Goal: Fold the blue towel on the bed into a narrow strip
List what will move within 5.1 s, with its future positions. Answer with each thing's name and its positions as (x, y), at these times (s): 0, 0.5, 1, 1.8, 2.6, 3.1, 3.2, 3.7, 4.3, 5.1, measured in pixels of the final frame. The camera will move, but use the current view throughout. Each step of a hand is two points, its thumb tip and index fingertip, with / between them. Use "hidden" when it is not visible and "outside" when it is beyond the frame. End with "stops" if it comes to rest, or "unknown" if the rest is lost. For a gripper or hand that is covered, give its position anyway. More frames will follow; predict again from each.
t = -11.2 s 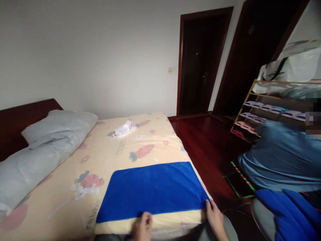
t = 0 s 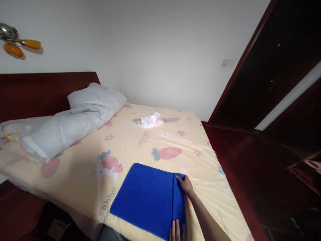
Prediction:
blue towel: (149, 199) (152, 199) (163, 198) outside (189, 180) (180, 212) (180, 212) (180, 204) (179, 206) (178, 202)
right hand: (178, 175)/(180, 176) (183, 178)/(185, 177) (200, 188)/(195, 183) outside/(253, 238) (234, 210)/(220, 194) outside outside outside (211, 240)/(207, 224) outside/(201, 224)

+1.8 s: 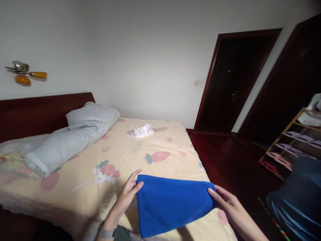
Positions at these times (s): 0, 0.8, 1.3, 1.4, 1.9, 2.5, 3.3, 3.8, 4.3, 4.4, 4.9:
blue towel: (171, 201) (170, 167) (169, 199) (169, 198) (169, 192) (169, 195) (168, 193) (169, 191) (169, 194) stops
left hand: (143, 180)/(142, 171) (149, 172)/(150, 169) (143, 221)/(149, 218) (143, 223)/(149, 219) (146, 207)/(147, 206) (146, 208)/(150, 201) (145, 215)/(155, 202) (149, 203)/(149, 200) (146, 202)/(147, 194) (150, 203)/(153, 194) (149, 211)/(156, 199)
right hand: (208, 189)/(202, 189) (197, 180)/(191, 174) (200, 234)/(193, 227) (199, 235)/(193, 227) (195, 218)/(193, 222) (192, 215)/(190, 205) (193, 223)/(187, 208) (193, 207)/(190, 207) unknown

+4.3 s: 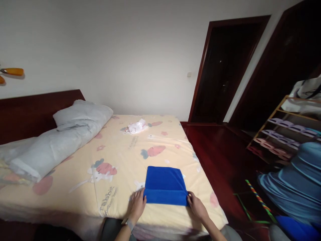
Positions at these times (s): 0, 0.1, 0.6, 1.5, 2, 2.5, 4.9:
blue towel: (166, 186) (166, 186) (165, 186) (165, 179) (166, 189) (165, 187) (169, 188)
left hand: (143, 196)/(145, 188) (147, 196)/(150, 188) (147, 204)/(154, 191) (146, 184)/(147, 187) (144, 196)/(145, 191) (146, 199)/(153, 186) (153, 181)/(150, 188)

